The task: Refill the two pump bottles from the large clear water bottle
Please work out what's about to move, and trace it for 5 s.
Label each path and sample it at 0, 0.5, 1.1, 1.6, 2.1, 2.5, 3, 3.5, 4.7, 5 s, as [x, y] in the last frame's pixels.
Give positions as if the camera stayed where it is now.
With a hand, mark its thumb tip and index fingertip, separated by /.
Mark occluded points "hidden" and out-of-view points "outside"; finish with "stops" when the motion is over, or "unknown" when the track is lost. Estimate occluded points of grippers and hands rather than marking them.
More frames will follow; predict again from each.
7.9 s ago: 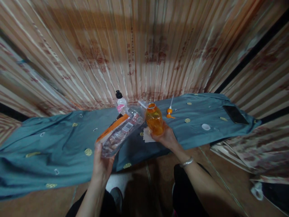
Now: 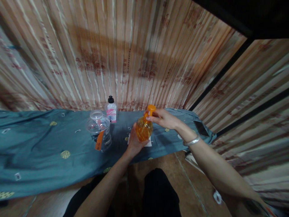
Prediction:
left hand: [148, 140]/[139, 123] [149, 140]/[139, 123] [146, 121]/[147, 116] [151, 127]/[146, 117] [149, 121]/[147, 115] [151, 122]/[147, 116] [150, 122]/[147, 115] [149, 122]/[147, 115] stops

